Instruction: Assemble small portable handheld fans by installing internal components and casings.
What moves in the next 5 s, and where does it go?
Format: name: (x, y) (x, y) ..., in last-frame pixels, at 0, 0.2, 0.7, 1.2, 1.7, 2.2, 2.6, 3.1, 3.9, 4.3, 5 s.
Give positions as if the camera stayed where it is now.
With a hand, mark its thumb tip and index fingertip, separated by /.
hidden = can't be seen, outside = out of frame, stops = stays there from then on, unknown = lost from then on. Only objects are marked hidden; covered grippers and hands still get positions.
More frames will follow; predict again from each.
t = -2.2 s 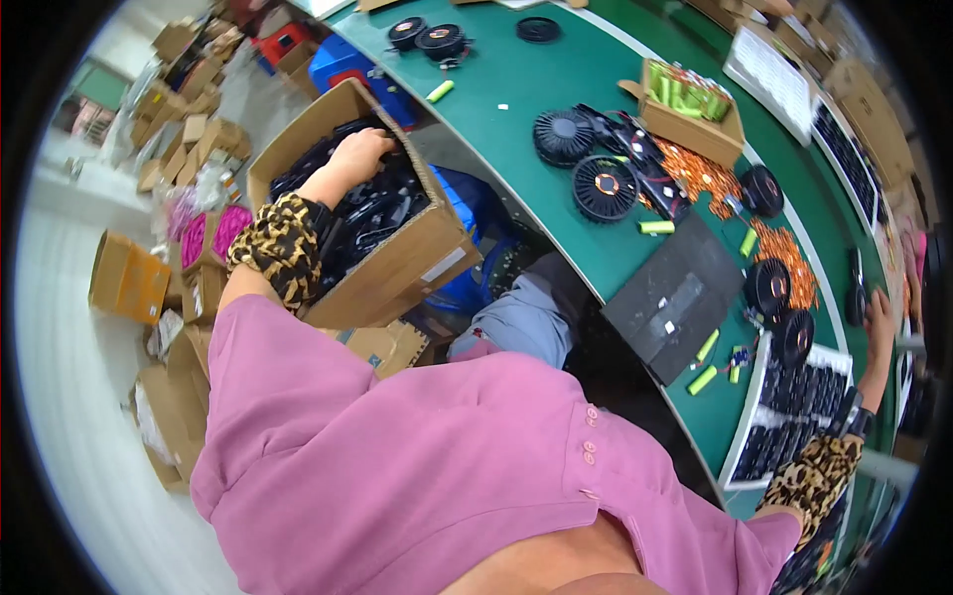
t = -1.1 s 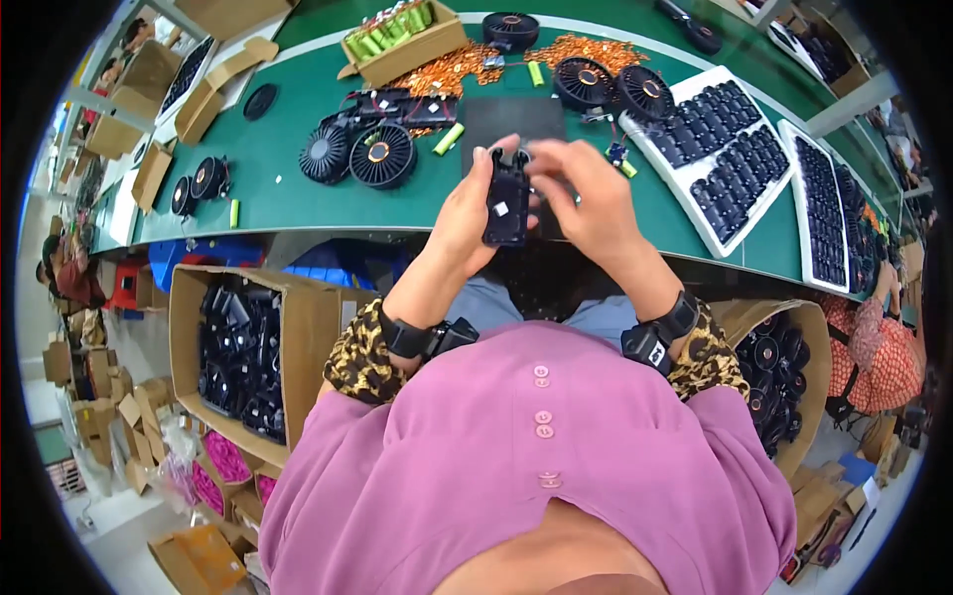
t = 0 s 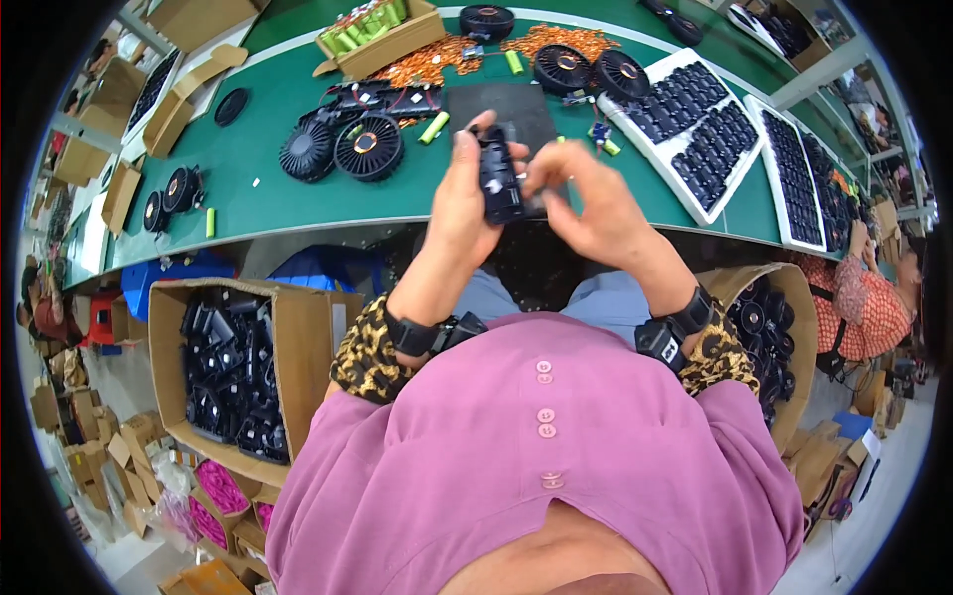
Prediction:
black fan handle casing: (499, 176) (462, 171) (460, 172) (469, 144) (527, 106) (579, 108) (560, 162) (539, 180) (508, 160) (509, 166) (517, 176)
round black fan head: (619, 76) (619, 76) (612, 82) (648, 51) (691, 21) (641, 33) (588, 55) (525, 92) (500, 94) stops
green battery with wires: (590, 179) (590, 179) (590, 179) (614, 156) (604, 180) (588, 218) (539, 228) (538, 238) (517, 216) (532, 207) (567, 172)
green cylindrical battery: (609, 146) (609, 146) (609, 146) (621, 122) (624, 107) (626, 94) stops
left hand: (457, 132)/(491, 118) (416, 136)/(455, 118) (424, 133)/(460, 121) (444, 99)/(475, 94) (532, 53)/(549, 71) (546, 28)/(600, 71) (579, 115)/(577, 113) (539, 142)/(516, 166) (499, 159)/(507, 121) (511, 202)/(508, 123) (513, 166)/(517, 144)
right hand: (550, 193)/(539, 177) (600, 134)/(590, 127) (614, 90)/(611, 46) (658, 58)/(642, 13) (699, 36)/outside (663, 33)/outside (603, 58)/(591, 6) (507, 70)/(504, 60) (506, 217)/(528, 190) (533, 204)/(538, 191) (543, 153)/(546, 156)

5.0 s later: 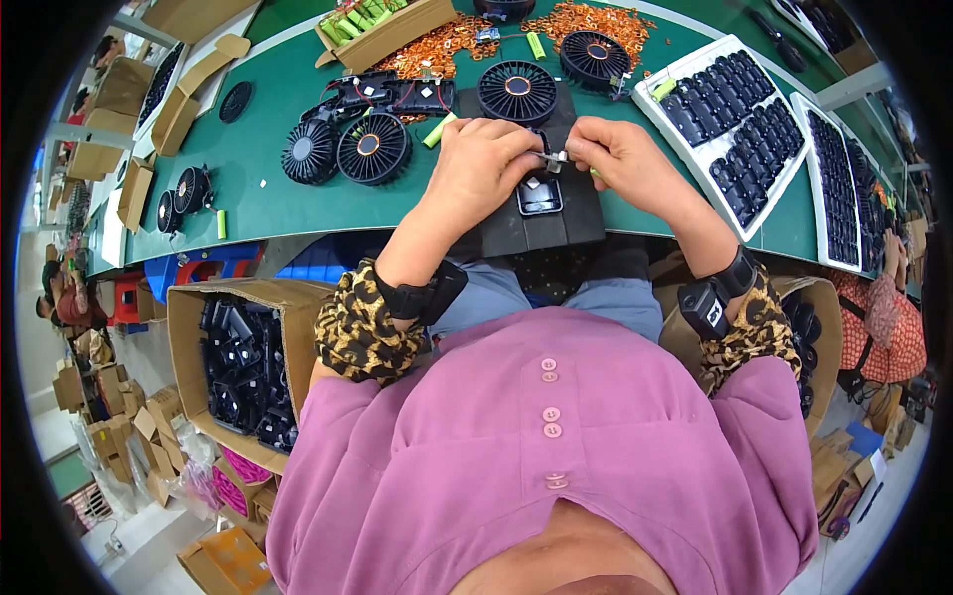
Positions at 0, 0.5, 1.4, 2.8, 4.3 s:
green battery with wires: (594, 173) (585, 161) (568, 143) hidden (563, 165)
left hand: (534, 167)/(538, 142) (524, 162)/(521, 143) (514, 178)/(512, 156) (516, 157)/(520, 151) (522, 179)/(540, 160)
right hand: (566, 154)/(570, 156) (564, 165)/(550, 157) (544, 143)/(548, 142) (541, 148)/(549, 145) (586, 189)/(580, 166)

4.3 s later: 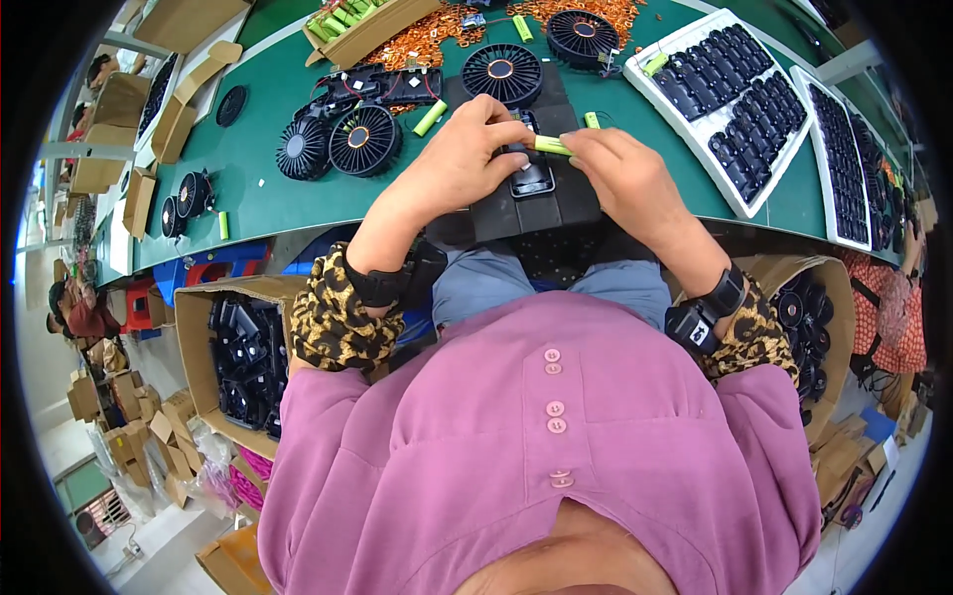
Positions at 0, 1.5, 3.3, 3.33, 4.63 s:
green battery with wires: (552, 146) (521, 148) (526, 164) stops
left hand: (513, 162)/(529, 142) (490, 155)/(512, 130) (469, 136)/(467, 132) (470, 140)/(468, 138) (488, 141)/(485, 132)
right hand: (577, 169)/(568, 145) (530, 185)/(526, 158) (565, 124)/(558, 113) (564, 124)/(558, 115) (543, 120)/(542, 117)

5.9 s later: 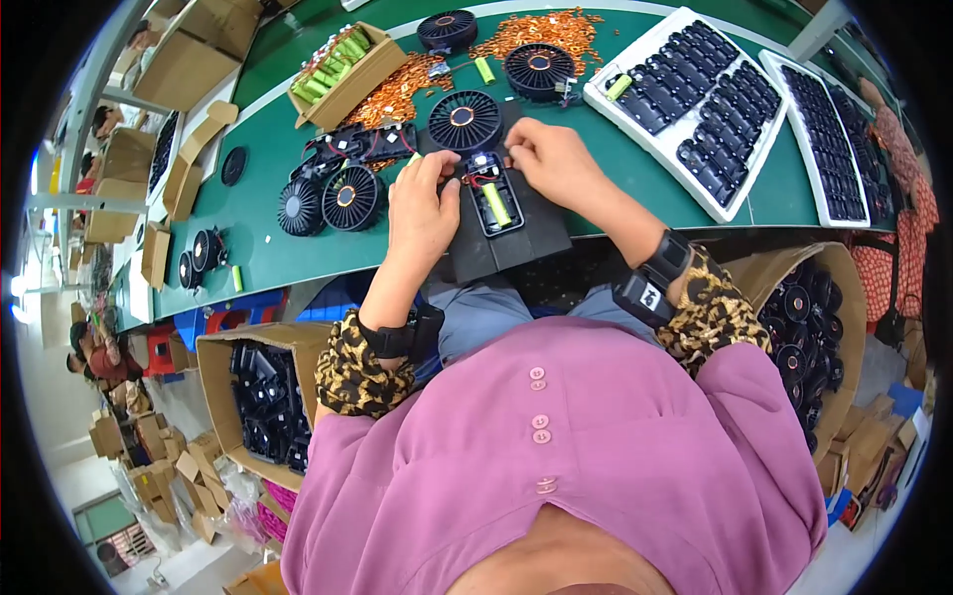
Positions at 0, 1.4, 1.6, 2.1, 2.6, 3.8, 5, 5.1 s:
black fan handle cover: hidden hidden hidden hidden hidden (679, 63) (471, 186) (472, 187)
left hand: (455, 182)/(456, 166) (465, 191)/(462, 180) (464, 193)/(464, 183) (463, 192)/(465, 181) (456, 192)/(456, 178) (642, 27)/(644, 16) (434, 201)/(431, 188) (434, 201)/(431, 188)
right hand: (514, 148)/(513, 144) (516, 169)/(518, 161) (517, 169)/(518, 162) (519, 166)/(524, 163) (521, 164)/(530, 160) (631, 164)/(625, 160) (491, 199)/(505, 165) (493, 196)/(507, 166)

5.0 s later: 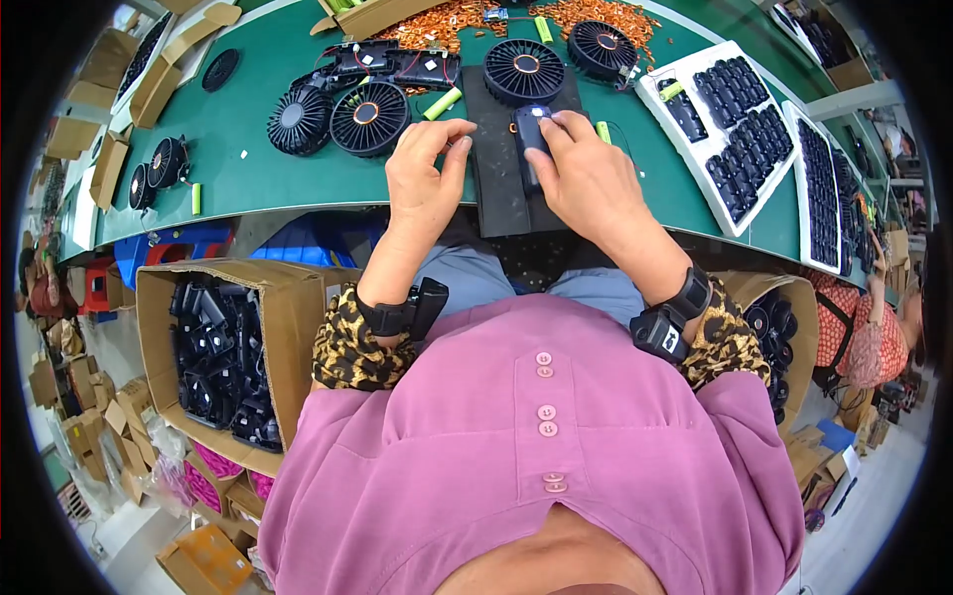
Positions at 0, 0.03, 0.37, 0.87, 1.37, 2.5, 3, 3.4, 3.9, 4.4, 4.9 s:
black fan handle casing: (533, 153) (533, 154) (533, 153) (538, 175) (539, 171) outside outside (777, 24) stops
round black fan head: (524, 71) (524, 71) (524, 71) hidden hidden outside (710, 2) (796, 53) stops
black fan handle cover: (535, 137) (534, 138) (533, 138) (538, 164) (543, 169) outside outside (777, 24) stops
black fan handle casing: hidden hidden hidden hidden hidden hidden hidden (173, 280) (498, 197) (488, 143) (491, 140)
left hand: (465, 144)/(468, 129) (465, 144)/(468, 129) (467, 131)/(475, 114) (580, 126)/(578, 82) (567, 81)/(565, 50) (274, 237)/(262, 216) (231, 288)/(201, 278) (196, 274)/(151, 243) (413, 137)/(479, 115) (444, 109)/(469, 73) (452, 107)/(473, 71)
right hand: (530, 157)/(551, 128) (533, 155)/(552, 129) (543, 154)/(546, 131) (487, 101)/(481, 68) (470, 112)/(463, 69) (711, 1)/(704, 1) outside (657, 88)/(649, 46) (538, 191)/(505, 140) (505, 168)/(503, 142) (504, 158)/(508, 149)

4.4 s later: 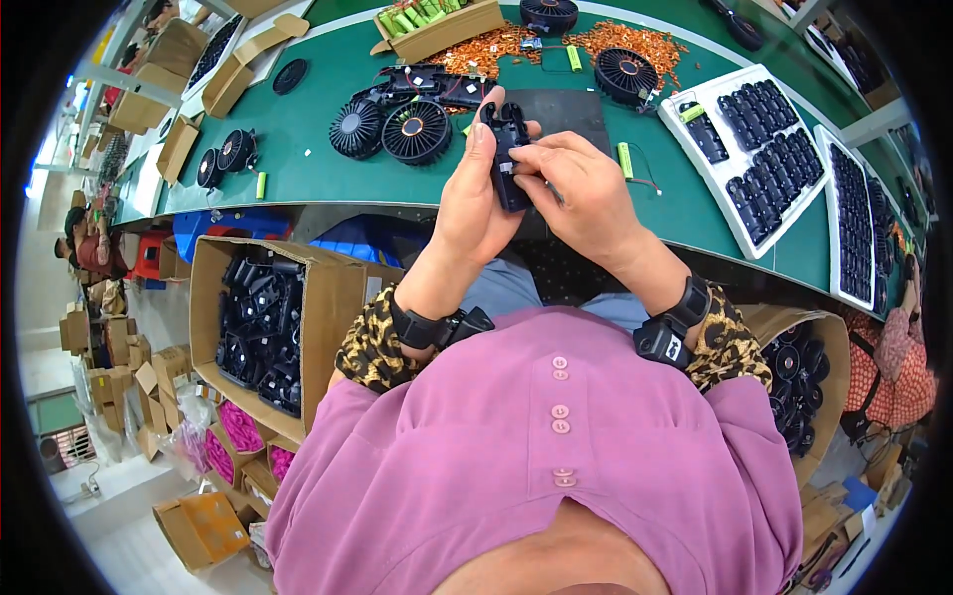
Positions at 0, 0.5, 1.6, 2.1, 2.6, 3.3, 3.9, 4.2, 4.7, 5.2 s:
black fan handle casing: (511, 156) (512, 153) (481, 183) (457, 176) (516, 96) (572, 179) (568, 209) (564, 177) (558, 167) (558, 177)
round black fan head: (625, 76) (625, 76) (627, 79) (652, 71) (724, 53) (619, 94) (583, 115) (557, 101) stops
green battery with wires: hidden hidden hidden (689, 103) (599, 142) (553, 237) (546, 260) (555, 246) (558, 236) (575, 199)
left hand: (474, 125)/(500, 95) (479, 123)/(502, 94) (433, 143)/(485, 124) (407, 143)/(461, 122) (495, 45)/(531, 53) (594, 151)/(603, 137) (574, 167)/(564, 171) (544, 166)/(539, 139) (529, 173)/(550, 148) (546, 163)/(547, 143)
right hand: (524, 178)/(520, 154) (523, 169)/(521, 159) (634, 77)/(610, 23) (666, 91)/(641, 29) (777, 134)/(772, 13) (626, 109)/(622, 38) (561, 89)/(559, 73) (533, 80)/(530, 69) (548, 205)/(579, 195) (567, 158)/(574, 162)

